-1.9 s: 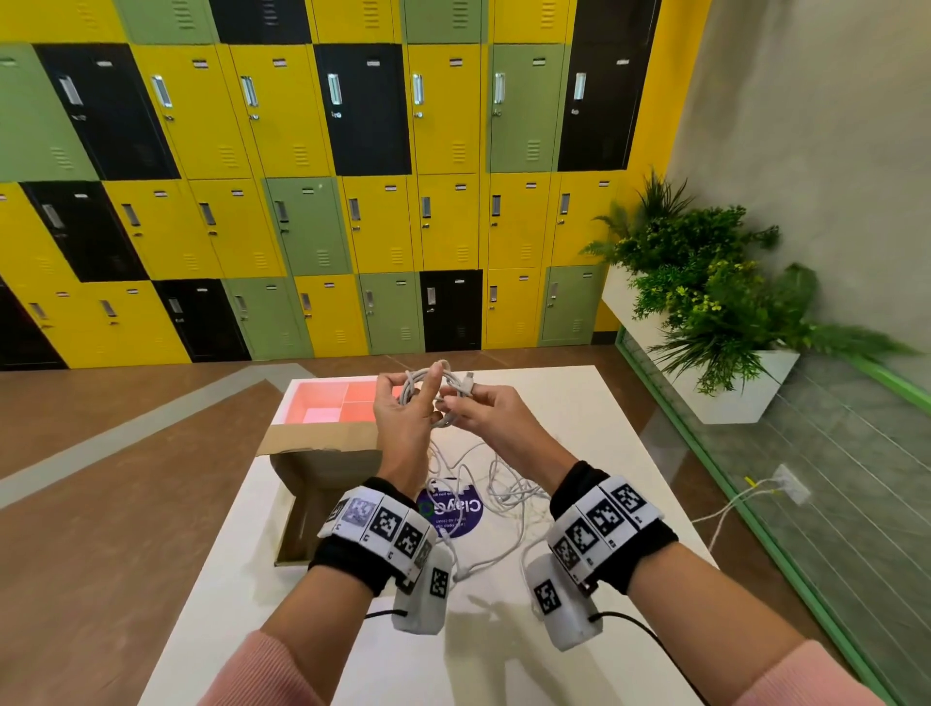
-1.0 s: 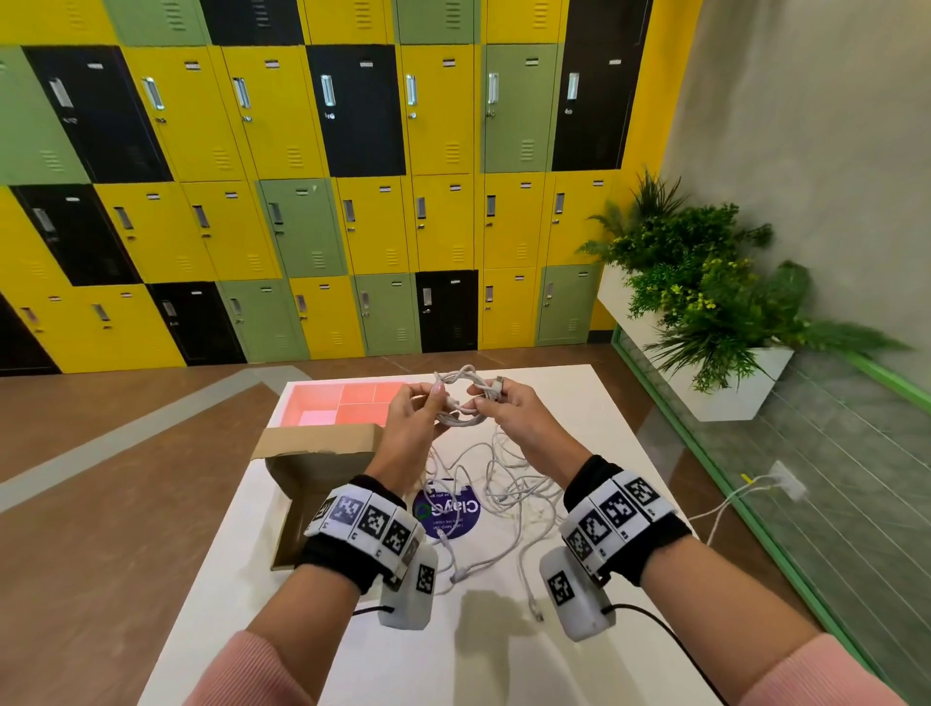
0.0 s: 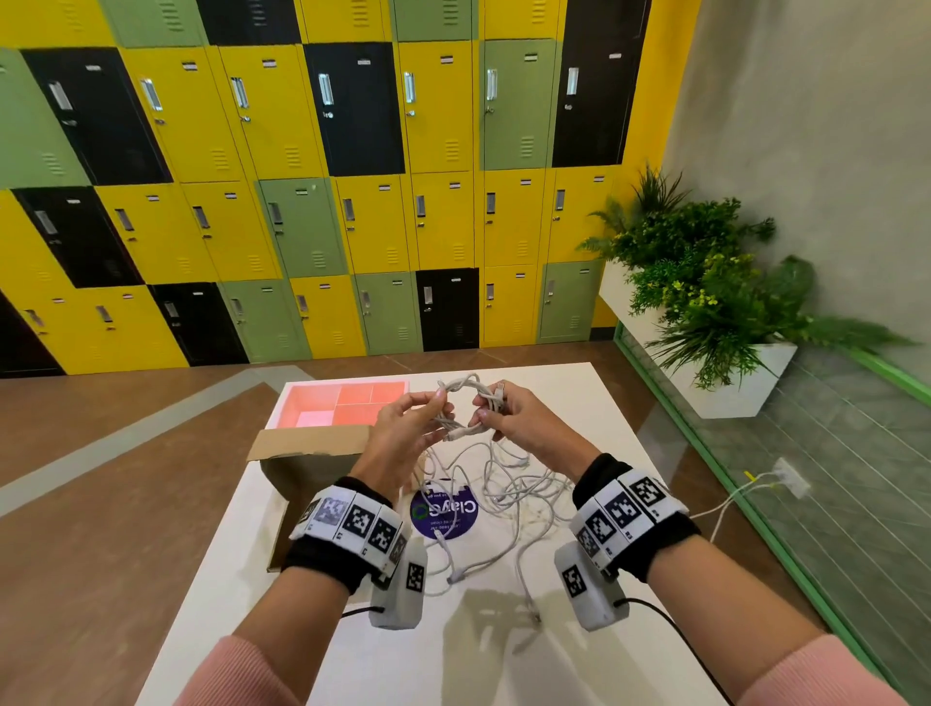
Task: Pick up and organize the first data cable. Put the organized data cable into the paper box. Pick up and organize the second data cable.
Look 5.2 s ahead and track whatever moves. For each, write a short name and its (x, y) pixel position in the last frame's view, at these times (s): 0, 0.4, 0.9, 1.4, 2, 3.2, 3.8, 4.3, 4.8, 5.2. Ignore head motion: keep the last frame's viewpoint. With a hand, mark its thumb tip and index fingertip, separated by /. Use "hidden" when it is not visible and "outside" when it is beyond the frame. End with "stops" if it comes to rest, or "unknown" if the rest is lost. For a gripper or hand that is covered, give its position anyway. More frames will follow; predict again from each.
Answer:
white data cable: (467, 405) (469, 402) (433, 444) (331, 531) (319, 516) stops
grey data cable: (515, 492) (515, 492) (515, 492) (515, 492) (515, 492) (515, 492) (522, 491) (524, 496) (522, 468) (522, 434)
left hand: (444, 394)/(444, 397) (461, 411)/(448, 391) (419, 441)/(418, 421) (315, 526)/(319, 510) (299, 518)/(290, 510) (388, 509)/(393, 514) (470, 579)/(477, 552) (479, 555)/(485, 552) (445, 455)/(457, 449) (437, 451)/(466, 435)
right hand: (480, 410)/(475, 404) (476, 417)/(478, 408) (445, 431)/(449, 436) (341, 520)/(354, 528) (335, 532)/(348, 523) (435, 528)/(428, 527) (500, 562)/(490, 545) (519, 562)/(506, 528) (525, 429)/(524, 433) (502, 379)/(502, 380)

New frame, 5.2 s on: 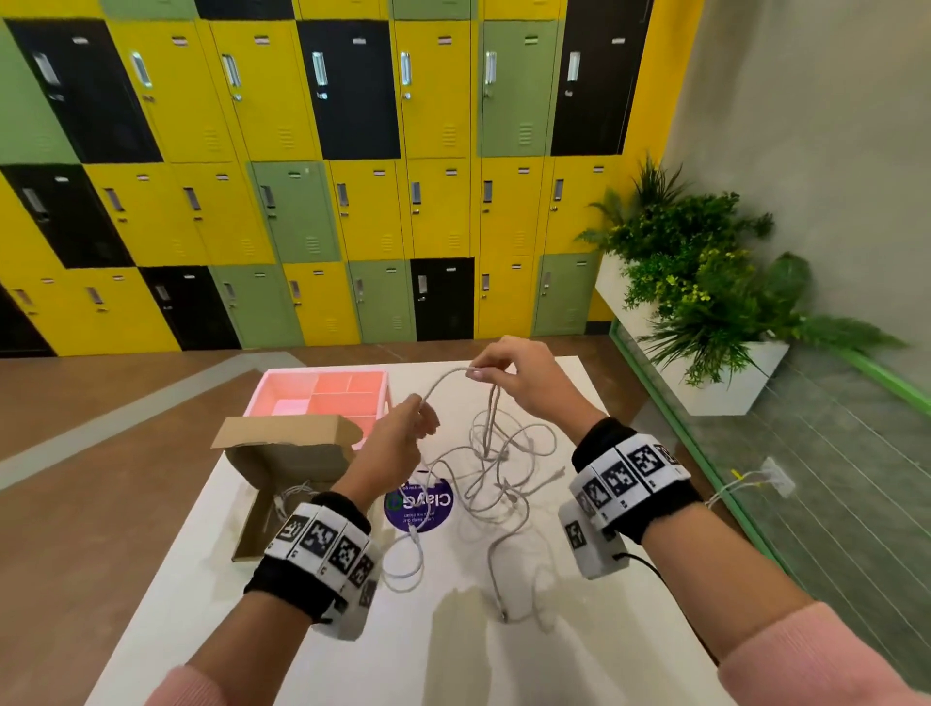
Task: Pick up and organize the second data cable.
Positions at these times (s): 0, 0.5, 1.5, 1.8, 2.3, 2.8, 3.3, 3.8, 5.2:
grey data cable: (490, 429) (485, 411) (459, 343) (469, 400) (462, 434) (420, 451) (425, 435) (457, 430) (443, 431)
left hand: (403, 444)/(432, 429) (487, 417)/(462, 394) (405, 268)/(405, 280) (439, 369)/(422, 373) (375, 375)/(411, 392) (360, 360)/(383, 331) (386, 391)/(404, 363) (411, 396)/(400, 422) (368, 347)/(364, 377)
right hand: (469, 372)/(470, 373) (466, 348)/(469, 348) (481, 250)/(470, 256) (466, 320)/(457, 328) (421, 360)/(416, 374) (402, 456)/(407, 453) (422, 428)/(415, 423) (472, 348)/(457, 391) (447, 380)/(464, 446)

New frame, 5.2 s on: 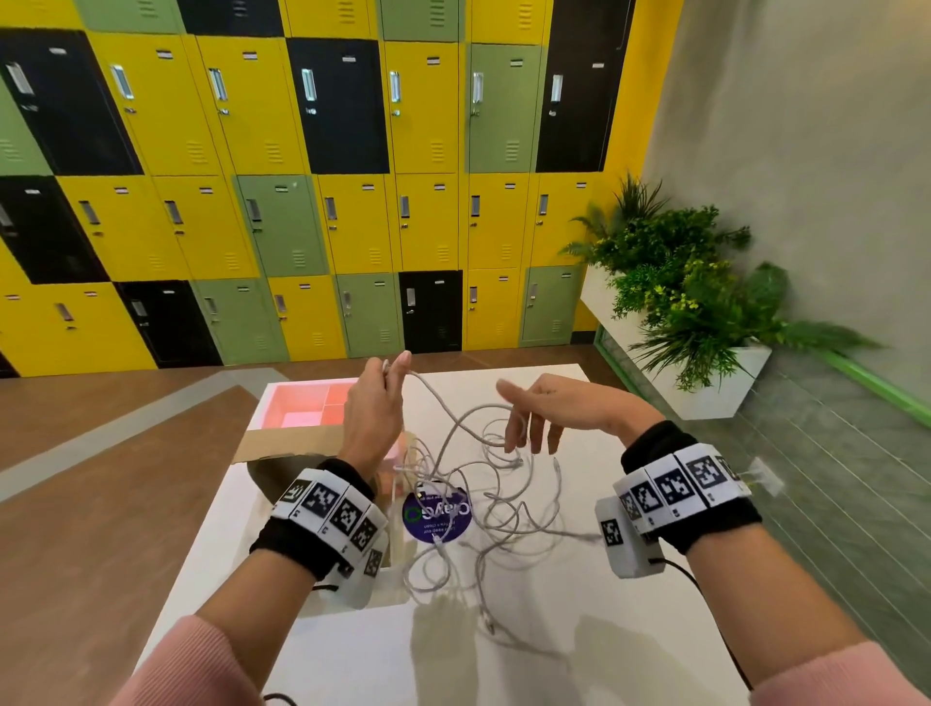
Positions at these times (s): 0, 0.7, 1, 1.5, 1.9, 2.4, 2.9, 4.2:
grey data cable: (473, 437) (510, 423) (527, 419) (503, 404) (488, 402) (461, 406) (501, 384) (474, 398)
left hand: (407, 352)/(401, 383) (436, 365)/(417, 402) (470, 424)/(426, 426) (449, 430)/(439, 422) (452, 413)/(440, 410) (445, 377)/(436, 391) (482, 402)/(493, 392) (459, 368)/(477, 417)
right hand: (494, 383)/(507, 448) (533, 382)/(523, 374) (540, 362)/(530, 362) (538, 355)/(534, 357) (524, 349)/(519, 354) (497, 423)/(481, 417) (541, 362)/(528, 374) (486, 379)/(492, 379)

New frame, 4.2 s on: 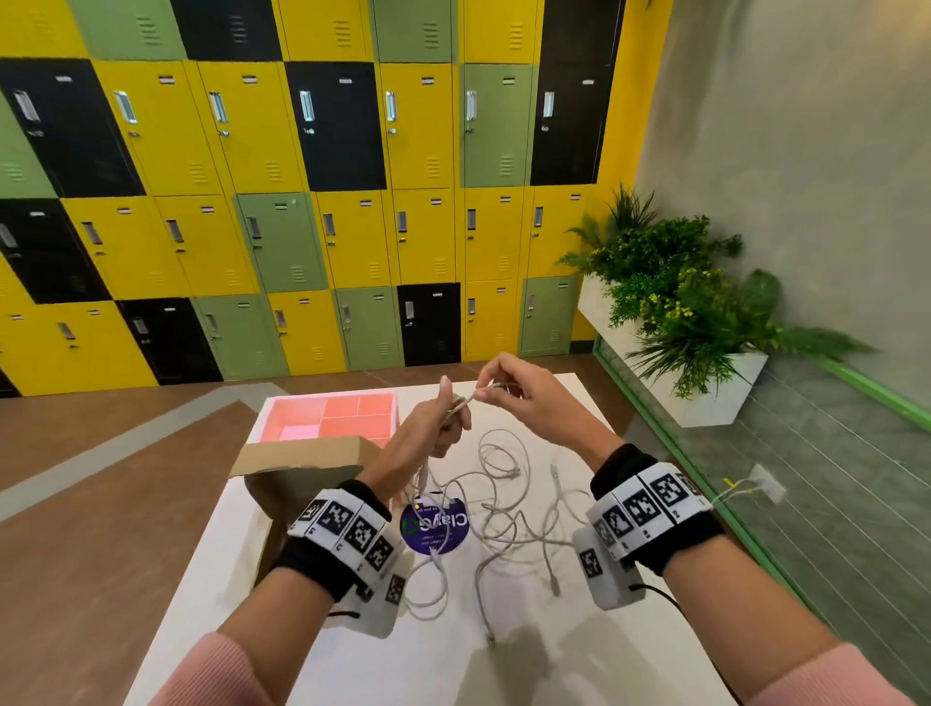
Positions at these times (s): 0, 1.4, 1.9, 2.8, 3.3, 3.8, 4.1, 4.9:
grey data cable: (465, 408) (455, 412) (447, 429) (465, 432) (460, 431) (463, 432) (461, 412) (439, 423)
left hand: (450, 378)/(468, 426) (448, 361)/(481, 358) (457, 391)/(471, 365) (453, 400)/(480, 433) (446, 390)/(440, 419) (450, 390)/(440, 422) (438, 368)/(479, 384) (453, 401)/(462, 401)
right hand: (476, 388)/(482, 388) (485, 421)/(479, 439) (469, 480)/(458, 469) (467, 387)/(473, 392) (461, 404)/(470, 416) (468, 401)/(471, 427) (482, 387)/(474, 402) (465, 464)/(469, 475)

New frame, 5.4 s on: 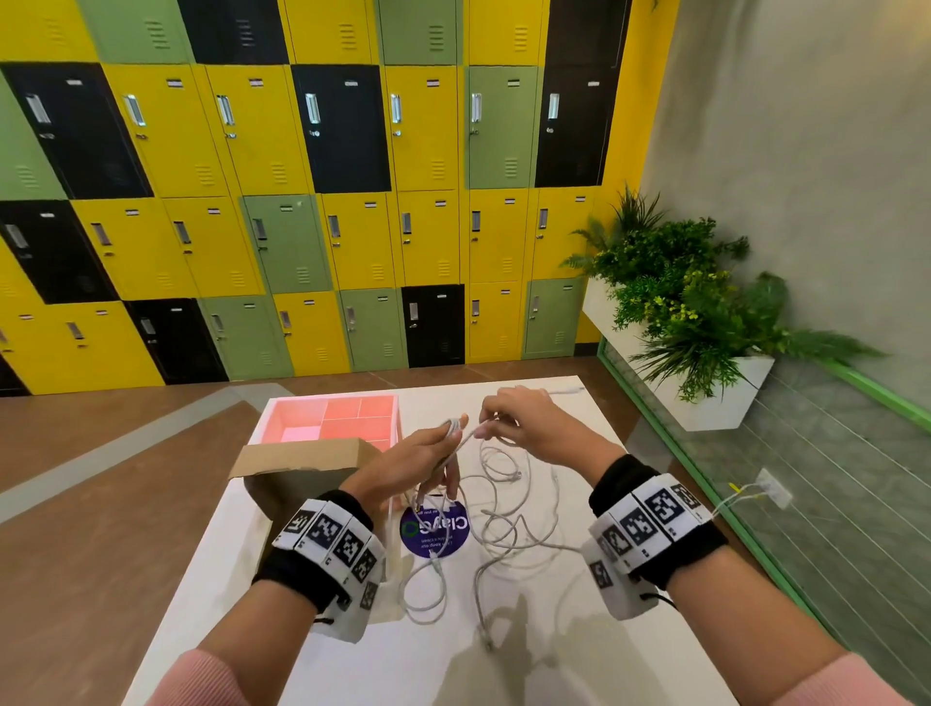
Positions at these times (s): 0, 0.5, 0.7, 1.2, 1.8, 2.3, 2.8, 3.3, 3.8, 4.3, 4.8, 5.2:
grey data cable: (457, 440) (466, 453) (466, 454) (436, 421) (420, 410) (417, 403) (443, 417) (460, 431) (458, 435) (469, 427) (439, 425) (432, 429)
left hand: (462, 431)/(472, 447) (463, 430)/(460, 458) (459, 424)/(449, 450) (415, 383)/(456, 385) (391, 376)/(433, 368) (387, 373)/(397, 395) (420, 389)/(409, 416) (445, 402)/(425, 426) (446, 401)/(424, 433) (455, 398)/(435, 438) (428, 391)/(407, 426) (417, 395)/(401, 431)
right hand: (472, 428)/(485, 430) (492, 426)/(501, 414) (498, 421)/(513, 412) (481, 422)/(492, 431) (479, 490)/(477, 489) (474, 479)/(486, 496) (507, 395)/(499, 405) (506, 382)/(493, 395) (461, 391)/(444, 424) (452, 464)/(438, 442) (487, 433)/(468, 431) (518, 353)/(499, 352)

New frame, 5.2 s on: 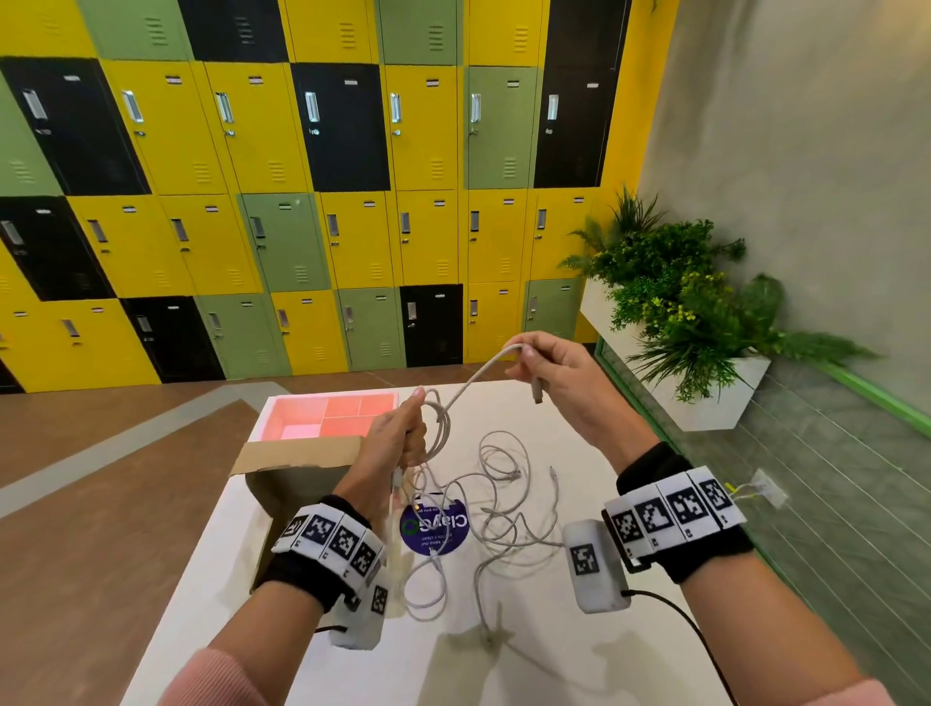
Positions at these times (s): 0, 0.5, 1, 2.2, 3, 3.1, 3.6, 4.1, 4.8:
grey data cable: (435, 426) (427, 438) (433, 450) (451, 441) (448, 433) (434, 432) (397, 440) (408, 440) (392, 427)
left hand: (420, 393)/(404, 428) (405, 404)/(405, 436) (434, 424)/(433, 441) (434, 404)/(441, 430) (429, 399)/(435, 423) (417, 397)/(425, 419) (372, 410)/(387, 425) (430, 430)/(415, 437) (389, 397)/(387, 416)
right hand: (521, 351)/(502, 350) (570, 308)/(553, 304) (583, 312)/(567, 308) (467, 428)/(461, 429) (445, 454)/(445, 441) (445, 460)/(452, 437) (465, 454)/(450, 456) (515, 363)/(502, 360) (517, 400)/(509, 400)

